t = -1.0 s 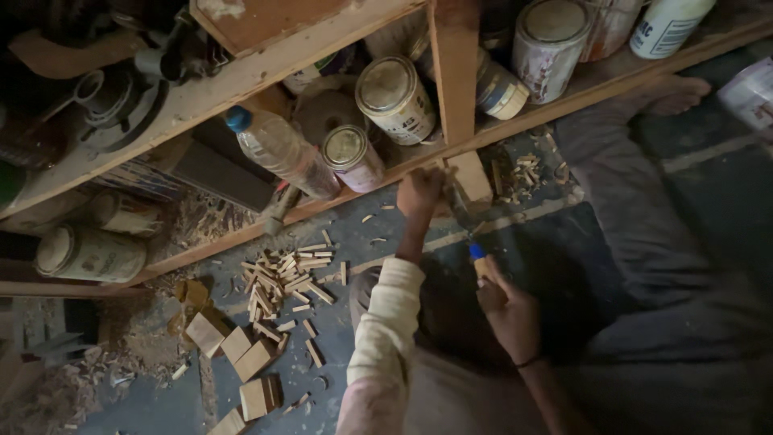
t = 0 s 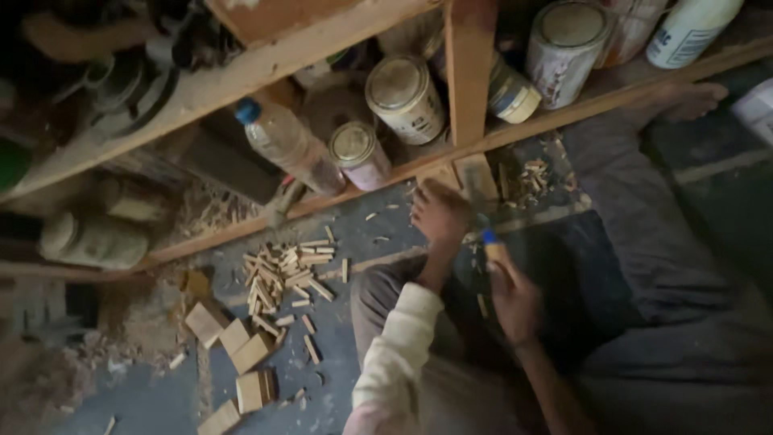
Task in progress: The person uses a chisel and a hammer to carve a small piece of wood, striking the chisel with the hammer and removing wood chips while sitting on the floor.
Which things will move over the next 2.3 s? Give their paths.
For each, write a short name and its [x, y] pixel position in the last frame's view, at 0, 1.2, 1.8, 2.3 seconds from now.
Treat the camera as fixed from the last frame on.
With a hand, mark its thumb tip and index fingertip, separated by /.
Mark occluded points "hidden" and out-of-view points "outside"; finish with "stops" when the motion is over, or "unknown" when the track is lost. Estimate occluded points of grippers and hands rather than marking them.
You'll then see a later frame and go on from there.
chisel with wooden handle and blue collar: [488, 234] [483, 250] [477, 251] [474, 231]
left hand: [448, 191]/[417, 179] [430, 167]/[420, 180] [451, 187]/[423, 182] [436, 186]/[414, 183]
right hand: [493, 268]/[502, 251] [492, 287]/[502, 264] [485, 280]/[492, 262] [484, 258]/[484, 237]

